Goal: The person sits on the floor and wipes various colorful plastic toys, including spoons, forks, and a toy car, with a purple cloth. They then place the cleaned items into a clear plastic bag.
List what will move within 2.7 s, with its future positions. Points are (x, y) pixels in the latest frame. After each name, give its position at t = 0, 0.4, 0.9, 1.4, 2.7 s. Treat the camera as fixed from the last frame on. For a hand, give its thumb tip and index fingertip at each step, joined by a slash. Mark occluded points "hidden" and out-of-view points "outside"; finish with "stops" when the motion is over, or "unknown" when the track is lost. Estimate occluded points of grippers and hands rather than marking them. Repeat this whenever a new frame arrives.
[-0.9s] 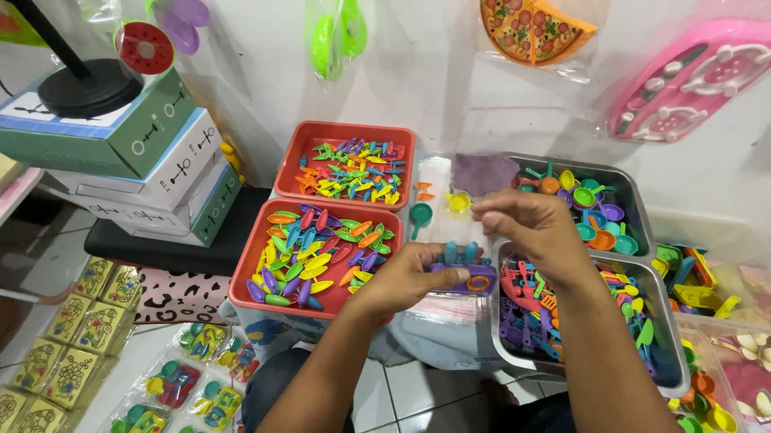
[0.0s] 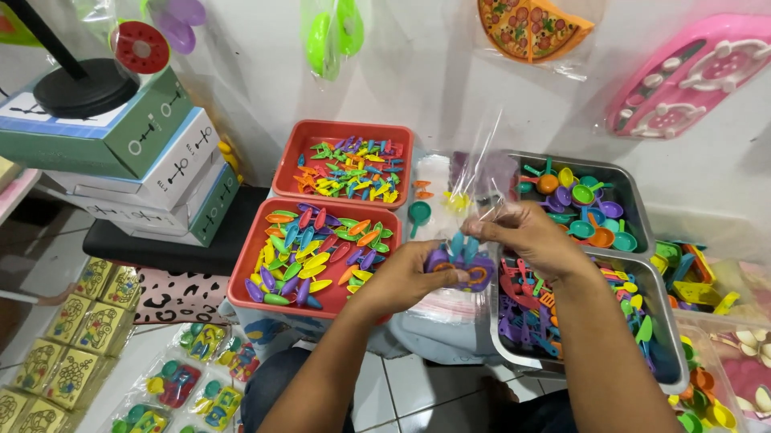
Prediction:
purple toy stove with blue pieces: (461, 266) (465, 257) (456, 244) (456, 248) (430, 264)
clear plastic bag: (479, 174) (501, 152) (484, 148) (479, 159) (426, 214)
left hand: (461, 282)/(463, 269) (462, 279)/(466, 249) (459, 276)/(459, 242) (462, 270)/(459, 241) (429, 213)/(436, 196)
right hand: (473, 233)/(474, 228) (483, 236)/(481, 218) (460, 249)/(457, 219) (468, 231)/(465, 217) (479, 221)/(473, 209)

